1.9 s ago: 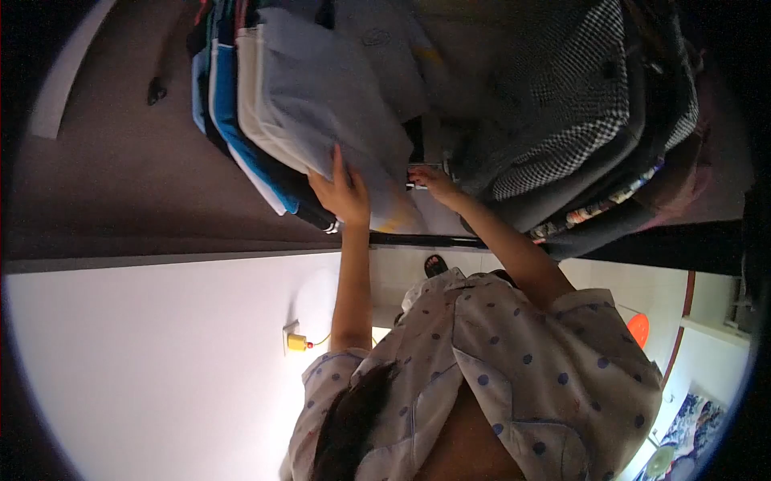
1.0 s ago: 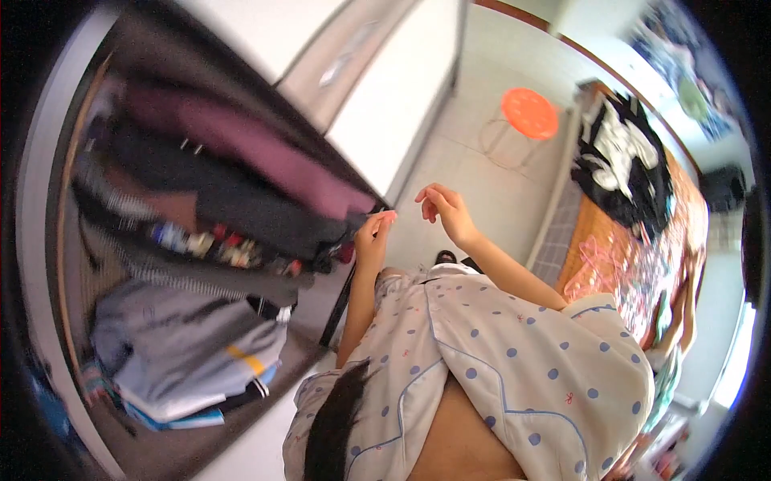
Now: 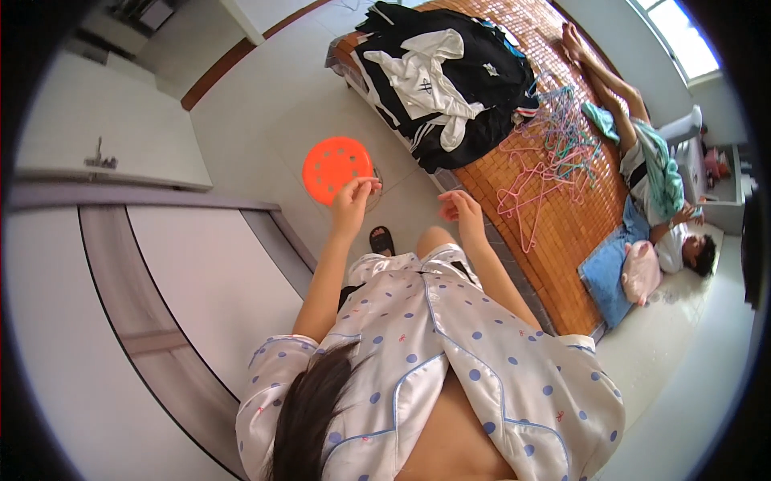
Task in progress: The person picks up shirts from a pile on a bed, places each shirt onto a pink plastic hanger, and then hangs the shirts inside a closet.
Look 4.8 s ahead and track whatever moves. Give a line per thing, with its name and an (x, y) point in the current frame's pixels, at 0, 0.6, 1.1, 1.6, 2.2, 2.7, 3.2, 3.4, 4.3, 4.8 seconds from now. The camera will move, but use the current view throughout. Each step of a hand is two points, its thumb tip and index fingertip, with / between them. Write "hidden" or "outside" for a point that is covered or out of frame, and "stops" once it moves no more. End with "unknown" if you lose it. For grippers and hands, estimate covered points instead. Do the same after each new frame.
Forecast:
white T-shirt with black logo: (425, 87) (425, 87) (425, 87) (423, 81) (426, 90) (423, 90) (418, 95) (417, 93) (417, 89) (369, 109)
left hand: (369, 184)/(377, 182) (397, 94)/(404, 97) (422, 50)/(426, 54) (415, 71)/(416, 61) (429, 61)/(433, 56) (399, 75)/(395, 78) (372, 78)/(369, 74) (389, 72)/(384, 55) (380, 55)/(386, 53) (301, 71)/(298, 78)
right hand: (455, 193)/(441, 197) (459, 106)/(447, 108) (467, 87)/(455, 86) (437, 103)/(446, 102) (450, 110)/(462, 109) (444, 108)/(463, 109) (471, 129)/(477, 139) (468, 127)/(479, 131) (501, 148)/(509, 150) (469, 192)/(497, 193)

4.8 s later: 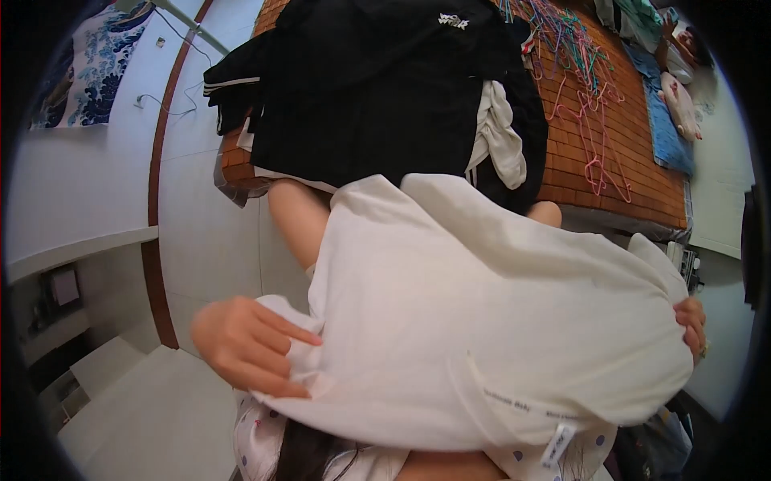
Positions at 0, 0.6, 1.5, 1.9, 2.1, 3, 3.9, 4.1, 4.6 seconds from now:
white T-shirt with black logo: (482, 319) (458, 344) (500, 161) (501, 176) (482, 170) (412, 143) (410, 150) (413, 144) (412, 123)
left hand: (286, 376)/(301, 388) (267, 387)/(272, 399) (466, 161)/(460, 83) (414, 154)/(406, 144) (348, 149)/(344, 146) (302, 70)/(293, 62) (366, 56)/(355, 53) (367, 55)/(358, 55) (366, 28)/(364, 21)
right hand: (682, 317)/(698, 286) (668, 386)/(701, 365) (580, 104)/(566, 92) (638, 121)/(628, 114) (641, 127)/(631, 123) (520, 70)/(534, 63) (446, 60)/(457, 61) (463, 54)/(472, 56) (471, 41)/(479, 46)

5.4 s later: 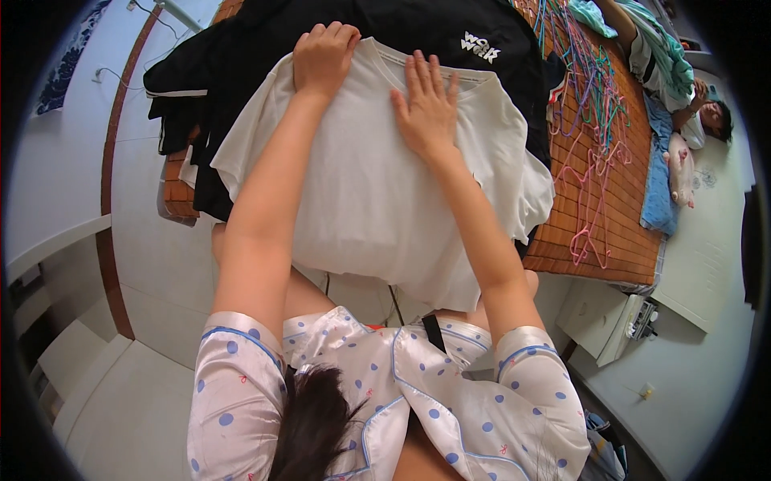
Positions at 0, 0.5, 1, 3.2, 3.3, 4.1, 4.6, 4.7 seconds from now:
left hand: (358, 35)/(352, 35) (361, 31)/(355, 31) (346, 29)/(340, 26) (384, 129)/(377, 98) (339, 126)/(318, 95) (203, 126)/(203, 119) (203, 119)/(211, 117) (201, 116)/(209, 115)
right hand: (394, 90)/(413, 57) (493, 91)/(512, 73) (502, 140)/(515, 117) (531, 196)/(553, 180) (516, 194)/(538, 174) (312, 144)/(319, 108) (240, 161)/(234, 128) (227, 179)/(218, 147)

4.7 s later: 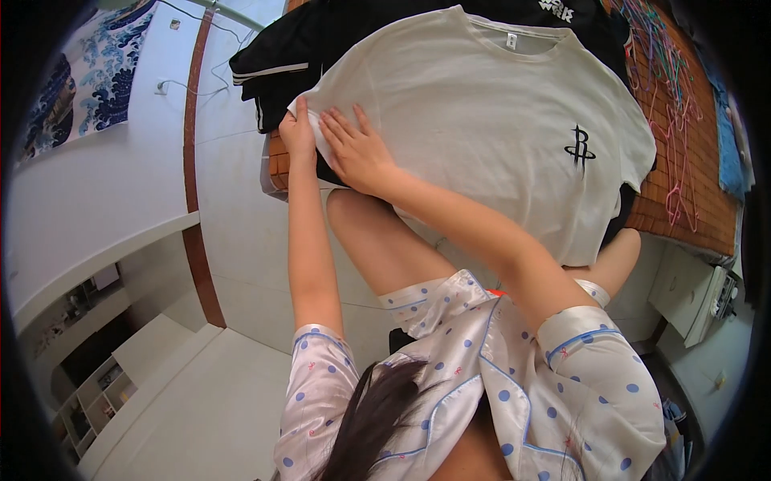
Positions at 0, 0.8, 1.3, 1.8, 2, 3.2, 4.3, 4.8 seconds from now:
light pink plastic hanger: hidden hidden hidden hidden hidden hidden (679, 118) (666, 88)
left hand: (298, 96)/(304, 97) (413, 174)/(384, 146) (424, 201)/(392, 188) (398, 203)/(380, 196) (387, 212)/(371, 210) (482, 124)/(472, 94) (593, 180)/(607, 158) (582, 185)/(597, 161)
right hand: (336, 150)/(324, 121) (577, 183)/(595, 161) (587, 203)/(602, 193) (576, 209)/(591, 204) (574, 222)/(590, 209) (598, 136)/(609, 120) (675, 141)/(668, 134) (671, 110)/(661, 108)

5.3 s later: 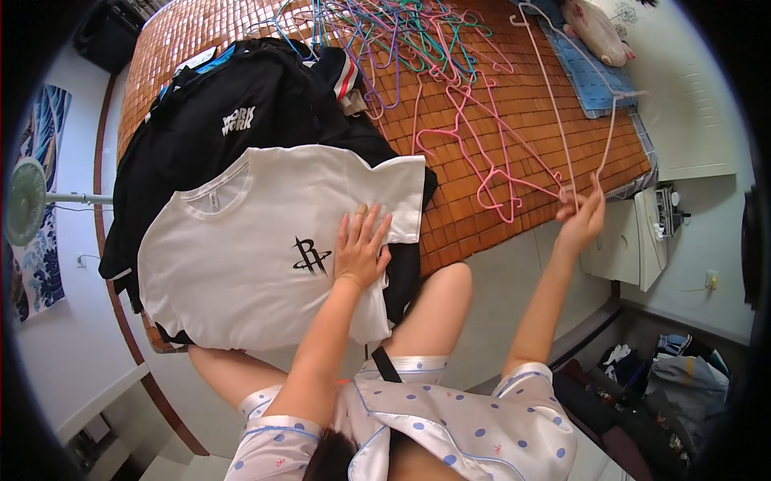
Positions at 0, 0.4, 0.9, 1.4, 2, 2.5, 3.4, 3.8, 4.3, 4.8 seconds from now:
white T-shirt with black logo: (271, 249) (271, 249) (271, 249) (271, 249) (287, 243) (296, 242) (295, 250) (297, 252) (295, 254) (281, 251)
light pink plastic hanger: (584, 102) (383, 184) (281, 289) (281, 276) (299, 262) (244, 138) (175, 183) (204, 163) (189, 178) (177, 186)
left hand: (383, 247)/(388, 214) (379, 239)/(382, 214) (197, 314)/(211, 295) (222, 319)/(232, 305) (220, 192)/(221, 178) (215, 187)/(198, 172) (206, 191)/(202, 179) (206, 190)/(205, 174) (204, 191)/(209, 177) (184, 194)/(187, 187)
right hand: (597, 191)/(588, 171) (480, 250)/(460, 235) (392, 269)/(379, 267) (265, 232)/(280, 234) (273, 225)/(286, 225) (256, 90)/(259, 108) (158, 129)/(165, 141) (189, 121)/(198, 132) (177, 128)/(186, 139) (158, 137)/(166, 149)

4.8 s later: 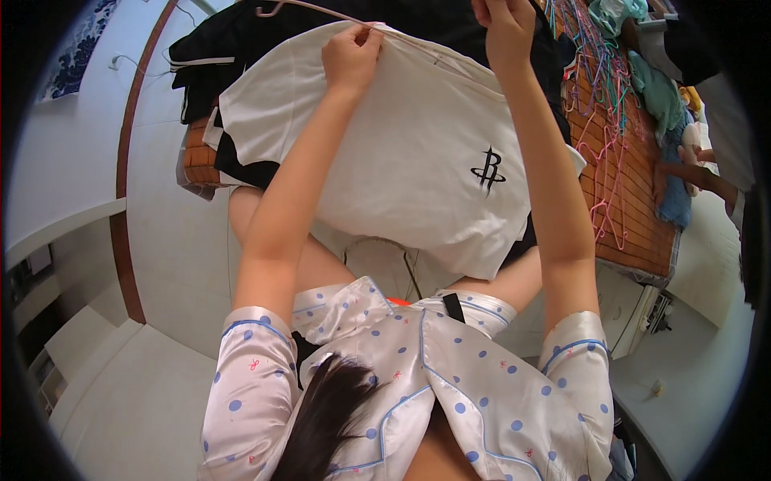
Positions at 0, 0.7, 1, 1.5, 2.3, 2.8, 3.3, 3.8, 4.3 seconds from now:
light pink plastic hanger: (434, 19) (476, 27) (497, 38) (504, 37) (505, 50) (501, 69) (470, 47) (470, 43) (473, 36)
left hand: (379, 29)/(380, 26) (345, 16)/(343, 9) (359, 26)/(351, 18) (359, 34)/(351, 31) (341, 30)/(336, 31) (335, 22)/(324, 30) (387, 19)/(363, 41) (388, 37)/(387, 28) (361, 36)/(354, 31)
right hand: outside (531, 3)/(514, 10) (543, 20)/(531, 29) (545, 26)/(534, 36) (539, 44)/(537, 51) (519, 58)/(524, 63) (478, 28)/(484, 33) (482, 20)/(476, 25) (507, 53)/(503, 36)

